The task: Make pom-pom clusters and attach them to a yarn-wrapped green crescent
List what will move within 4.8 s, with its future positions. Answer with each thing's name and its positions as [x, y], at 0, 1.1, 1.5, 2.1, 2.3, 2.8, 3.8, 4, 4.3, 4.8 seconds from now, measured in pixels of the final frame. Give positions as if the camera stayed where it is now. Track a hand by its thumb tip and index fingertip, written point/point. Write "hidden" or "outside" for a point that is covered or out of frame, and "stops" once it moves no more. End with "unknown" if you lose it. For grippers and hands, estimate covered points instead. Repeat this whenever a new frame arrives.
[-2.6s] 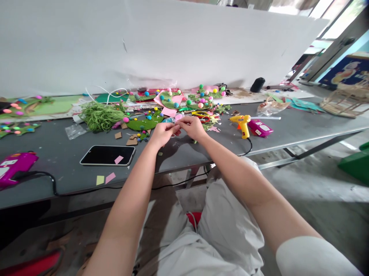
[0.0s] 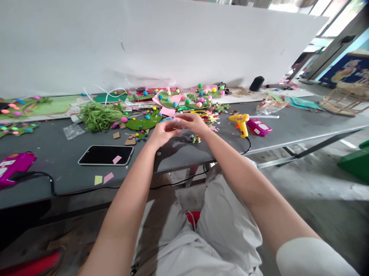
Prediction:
small grey-green clay piece: [175, 123] [181, 120] [183, 136] [179, 146] [179, 145] [180, 146] [179, 144] [179, 145] [179, 144] [181, 141]
left hand: [184, 132]/[181, 125] [189, 128]/[185, 123] [181, 135]/[188, 141] [177, 146]/[184, 151] [174, 145]/[185, 145] [181, 150]/[181, 151] [181, 147]/[182, 148] [185, 151]/[183, 145] [181, 148]/[182, 148] [181, 148]/[182, 147]
right hand: [177, 119]/[176, 119] [179, 114]/[181, 118] [181, 141]/[176, 129] [182, 143]/[181, 142] [184, 141]/[182, 136] [183, 142]/[182, 142] [178, 139]/[181, 141] [179, 141]/[178, 138] [178, 139]/[180, 140] [181, 135]/[182, 136]

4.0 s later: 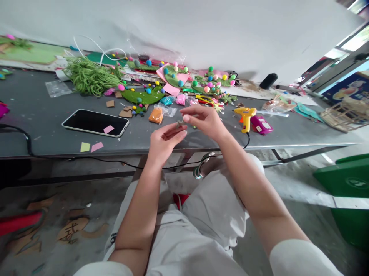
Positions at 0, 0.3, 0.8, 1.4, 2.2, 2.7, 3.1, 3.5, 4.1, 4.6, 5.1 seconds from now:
right hand: [182, 119]/[181, 117] [181, 116]/[183, 120] [185, 112]/[186, 115] [183, 119]/[181, 116] [184, 114]/[183, 117] [180, 121]/[178, 119] [181, 121]/[178, 120] [185, 116]/[184, 118] [178, 124]/[176, 122] [178, 126]/[177, 124] [180, 125]/[179, 124]

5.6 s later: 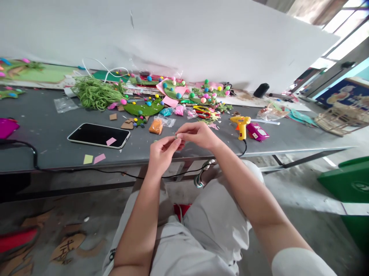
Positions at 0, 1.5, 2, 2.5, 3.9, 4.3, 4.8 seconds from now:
left hand: [181, 140]/[181, 138] [182, 140]/[182, 137] [181, 138]/[181, 136] [179, 136]/[179, 136] [174, 134]/[179, 139] [181, 140]/[182, 141] [181, 140]/[183, 140]
right hand: [178, 136]/[177, 135] [180, 130]/[181, 131] [177, 133]/[178, 133] [185, 132]/[176, 129] [186, 131]/[184, 129] [179, 137]/[176, 137] [178, 135]/[175, 135]

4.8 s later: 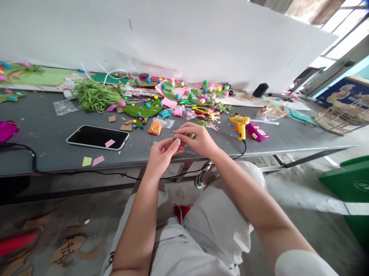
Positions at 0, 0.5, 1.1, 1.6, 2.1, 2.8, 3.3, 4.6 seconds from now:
small grey-green clay piece: [175, 136] [176, 136] [175, 142] [178, 135] [177, 136] [177, 142] [178, 142] [193, 120]
left hand: [180, 141]/[182, 141] [179, 141]/[180, 137] [185, 146]/[182, 140] [184, 144]/[182, 142] [180, 140]/[181, 142] [181, 146]/[183, 148] [174, 140]/[182, 148] [179, 140]/[181, 140]
right hand: [176, 136]/[174, 136] [181, 132]/[178, 130] [178, 137]/[175, 133] [181, 129]/[181, 128] [178, 131]/[179, 133] [179, 146]/[177, 145] [183, 149]/[172, 137] [191, 120]/[199, 132]

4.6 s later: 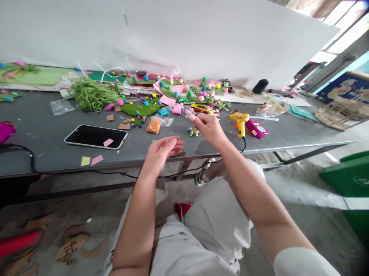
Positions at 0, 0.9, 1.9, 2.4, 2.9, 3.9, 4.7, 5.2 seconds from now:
small grey-green clay piece: [191, 117] [195, 126] [188, 123] [152, 134] [153, 134] [187, 127] [193, 128] [200, 122]
left hand: [178, 138]/[180, 138] [179, 138]/[180, 137] [190, 145]/[191, 144] [127, 136]/[127, 132] [132, 135]/[134, 133] [170, 142]/[169, 132] [180, 138]/[179, 145] [166, 138]/[165, 138]
right hand: [189, 118]/[197, 129] [198, 130]/[194, 124] [186, 123]/[186, 126] [153, 139]/[150, 137] [156, 137]/[151, 134] [188, 130]/[187, 126] [196, 127]/[196, 133] [199, 121]/[199, 127]

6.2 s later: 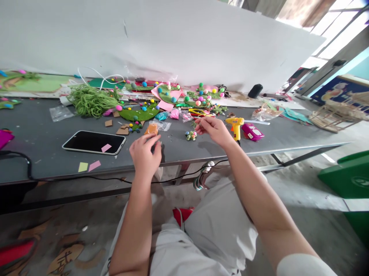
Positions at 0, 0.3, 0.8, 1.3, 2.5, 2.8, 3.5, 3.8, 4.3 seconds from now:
small grey-green clay piece: [197, 123] [195, 120] [203, 118] [193, 119] [188, 120] [189, 120] [192, 123] [195, 129] [193, 129]
yellow hot glue gun: [236, 125] [236, 125] [236, 125] [236, 124] [209, 117] [209, 118] [215, 118] [223, 118] [228, 117]
left hand: [159, 142]/[162, 136] [183, 131]/[182, 124] [201, 119]/[199, 118] [197, 119]/[193, 120] [190, 119]/[188, 123] [190, 119]/[188, 123] [192, 124]/[192, 122] [195, 129]/[195, 131] [193, 127]/[193, 133]
right hand: [198, 123]/[196, 126] [197, 123]/[196, 122] [204, 116]/[203, 129] [231, 131]/[239, 136] [203, 124]/[215, 130] [204, 125]/[216, 130] [209, 126]/[218, 130] [216, 124]/[224, 130] [221, 122]/[226, 127]

